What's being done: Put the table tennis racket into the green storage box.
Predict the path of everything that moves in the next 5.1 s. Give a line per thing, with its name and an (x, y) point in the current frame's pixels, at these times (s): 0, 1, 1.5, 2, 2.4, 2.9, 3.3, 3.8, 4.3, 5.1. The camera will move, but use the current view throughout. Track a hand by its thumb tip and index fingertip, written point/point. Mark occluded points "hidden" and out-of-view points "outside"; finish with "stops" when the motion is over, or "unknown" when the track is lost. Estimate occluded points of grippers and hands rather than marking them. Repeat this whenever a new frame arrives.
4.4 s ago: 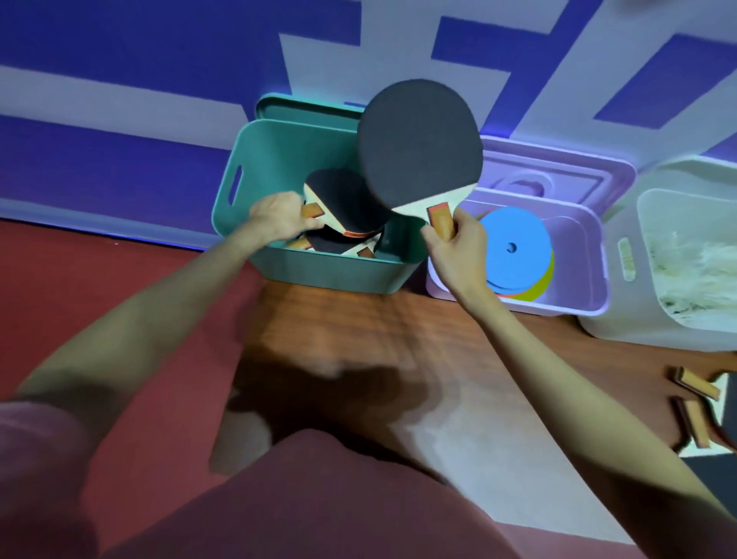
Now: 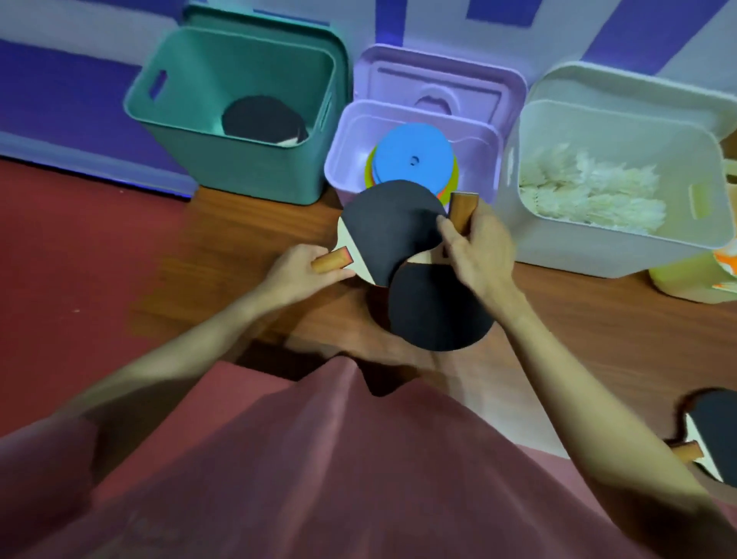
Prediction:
black table tennis racket: (385, 233) (219, 89) (243, 109) (249, 126) (237, 128) hidden hidden hidden hidden hidden
black table tennis racket: (441, 296) (291, 80) (275, 57) (250, 69) (246, 101) (257, 116) stops
black table tennis racket: (714, 438) (714, 438) (714, 438) (714, 438) (714, 438) (714, 438) (714, 438) (714, 438) (731, 434) (502, 216)
left hand: (349, 271)/(321, 279) (206, 84)/(168, 95) (211, 122)/(187, 129) (197, 128)/(183, 128) (185, 113)/(181, 116) (233, 93)/(233, 86) (398, 217)/(403, 192) (577, 324)/(595, 305) (606, 354)/(624, 336) (476, 210)/(473, 198)
right hand: (443, 214)/(460, 224) (356, 72)/(345, 76) (310, 82)/(296, 81) (297, 85)/(286, 85) (276, 106)/(269, 108) (316, 102)/(319, 98) (487, 274)/(512, 260) (646, 412)/(644, 424) (679, 436)/(685, 448) (502, 301)/(514, 287)

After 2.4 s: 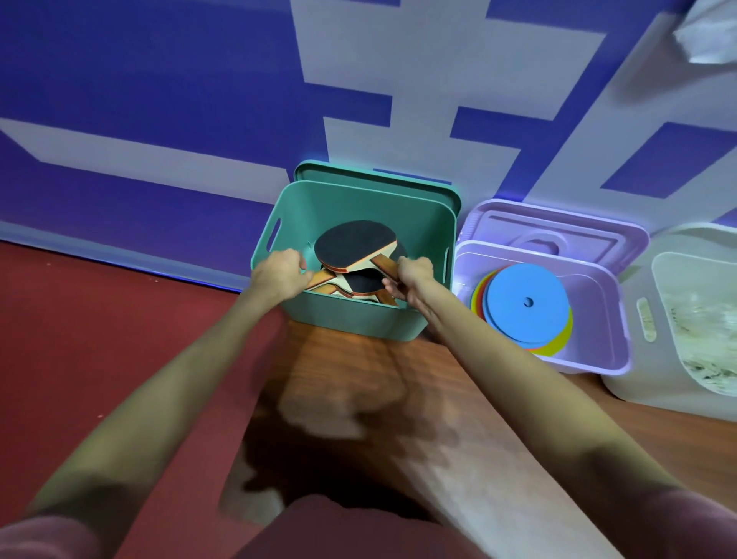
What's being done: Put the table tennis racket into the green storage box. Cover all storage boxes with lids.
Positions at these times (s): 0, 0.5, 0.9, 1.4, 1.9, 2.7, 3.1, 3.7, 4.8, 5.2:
black table tennis racket: (358, 248) (369, 261) (369, 261) (369, 261) (369, 261) (369, 261) (369, 261) (369, 261) hidden hidden
black table tennis racket: outside outside outside outside outside (683, 399) (477, 301) (378, 224) (361, 253) (361, 253)
left hand: (308, 269)/(300, 269) (386, 270)/(380, 259) (558, 392)/(553, 360) outside outside (669, 403)/(654, 383) (448, 294)/(440, 284) (376, 178)/(380, 168) (340, 187)/(344, 175) (347, 173)/(343, 164)
right hand: (403, 263)/(399, 267) (485, 288)/(478, 277) (664, 458)/(686, 439) outside outside (722, 517)/(718, 489) (499, 385)/(512, 366) (421, 224)/(430, 222) (419, 213)/(423, 204) (441, 193)/(436, 187)

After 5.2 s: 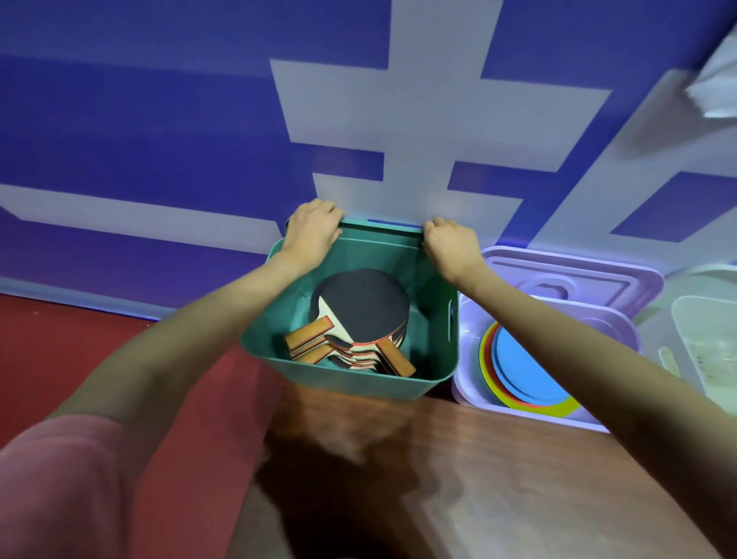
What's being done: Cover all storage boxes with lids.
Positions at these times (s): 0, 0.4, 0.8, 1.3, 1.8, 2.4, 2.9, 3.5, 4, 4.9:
green box lid: (380, 231) (378, 224) (373, 215) (352, 282) (354, 294) (357, 292) (353, 299) (361, 300) (360, 303) (346, 300)
left hand: (340, 226)/(336, 216) (319, 214)/(326, 211) (310, 186)/(314, 181) (294, 335)/(295, 319) (302, 357)/(304, 342) (259, 324)/(252, 316) (251, 331)/(241, 321) (310, 272)/(300, 248) (313, 261)/(307, 237) (513, 242)/(516, 219)
right hand: (441, 242)/(434, 236) (446, 242)/(442, 233) (455, 206)/(466, 204) (417, 358)/(415, 337) (417, 372)/(418, 355) (451, 322)/(455, 316) (447, 328)/(448, 318) (431, 285)/(444, 258) (429, 281)/(445, 256) (625, 288)/(623, 259)

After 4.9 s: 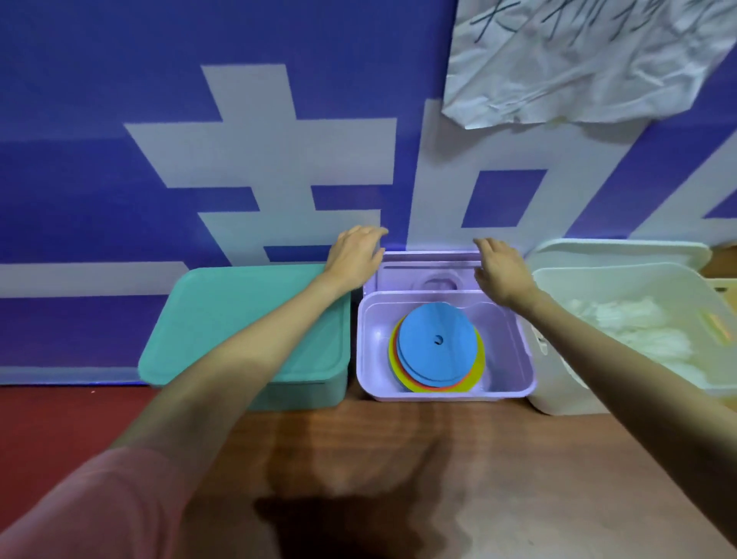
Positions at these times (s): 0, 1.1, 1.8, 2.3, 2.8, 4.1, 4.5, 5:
purple lid with handle: (428, 272) (462, 271) (451, 339) (450, 340) (447, 342) (455, 344) stops
left hand: (380, 245)/(382, 226) (399, 262)/(400, 263) (405, 395)/(402, 367) (403, 390)/(402, 367) (402, 397)/(403, 372) (556, 275)/(544, 249) (578, 243)/(568, 239) (559, 241)/(567, 235)
right hand: (484, 269)/(481, 246) (521, 266)/(518, 265) (505, 386)/(502, 365) (507, 388)/(502, 373) (509, 387)/(504, 381) (681, 302)/(686, 271) (701, 261)/(693, 247) (715, 244)/(693, 235)

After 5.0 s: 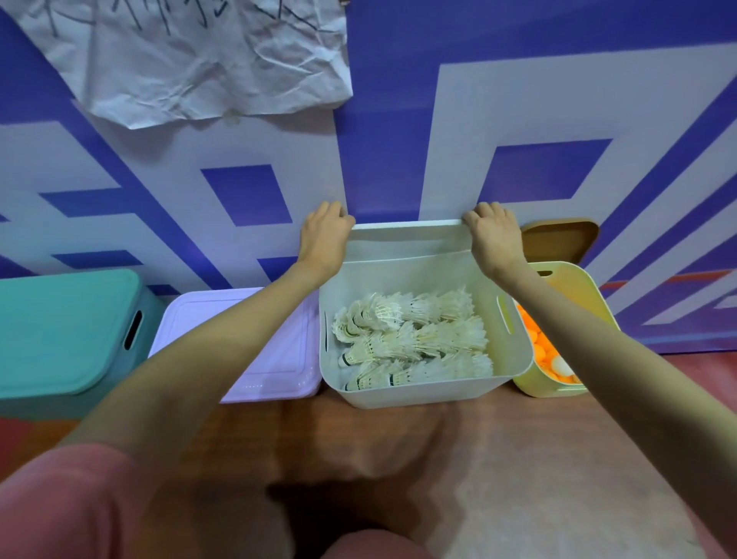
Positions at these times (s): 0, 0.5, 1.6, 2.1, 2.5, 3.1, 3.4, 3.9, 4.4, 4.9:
white box lid: (408, 239) (414, 275) (417, 314) (417, 315) (415, 317) (412, 318) (420, 318) stops
small brown lid: (557, 241) (557, 241) (557, 241) (557, 241) (557, 241) (557, 241) (557, 241) (541, 243) (537, 244) (582, 253)
left hand: (333, 235)/(345, 228) (327, 269)/(331, 263) (329, 345)/(332, 329) (333, 346)/(329, 325) (335, 351)/(319, 322) (345, 308)/(340, 276) (404, 283)/(401, 252) (518, 250)/(516, 223) (528, 236)/(526, 228) (571, 259)/(572, 253)
right hand: (487, 230)/(473, 222) (515, 262)/(505, 247) (512, 329)/(515, 326) (510, 336)/(517, 329) (507, 334)/(514, 307) (519, 332)/(532, 317) (564, 300)/(580, 282) (597, 256)/(601, 225) (597, 230)/(591, 220) (681, 244)/(667, 238)

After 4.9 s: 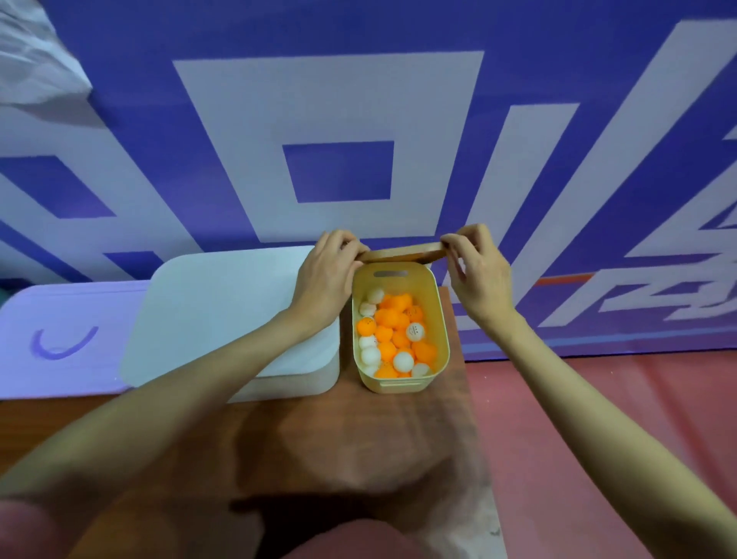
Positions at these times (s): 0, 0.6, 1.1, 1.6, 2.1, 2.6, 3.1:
small brown lid: (402, 254) (399, 311) (398, 319) (396, 317) (396, 317) (397, 319) (397, 324)
left hand: (356, 257)/(361, 251) (343, 400)/(360, 370) (367, 378)/(355, 351) (366, 363)/(354, 355) (373, 370)/(368, 344) (356, 382)/(370, 359) (366, 385)/(373, 355)
right hand: (450, 245)/(448, 239) (447, 369)/(440, 345) (441, 355)/(443, 339) (438, 342)/(441, 321) (420, 352)/(438, 322) (415, 372)/(413, 336) (421, 368)/(429, 344)

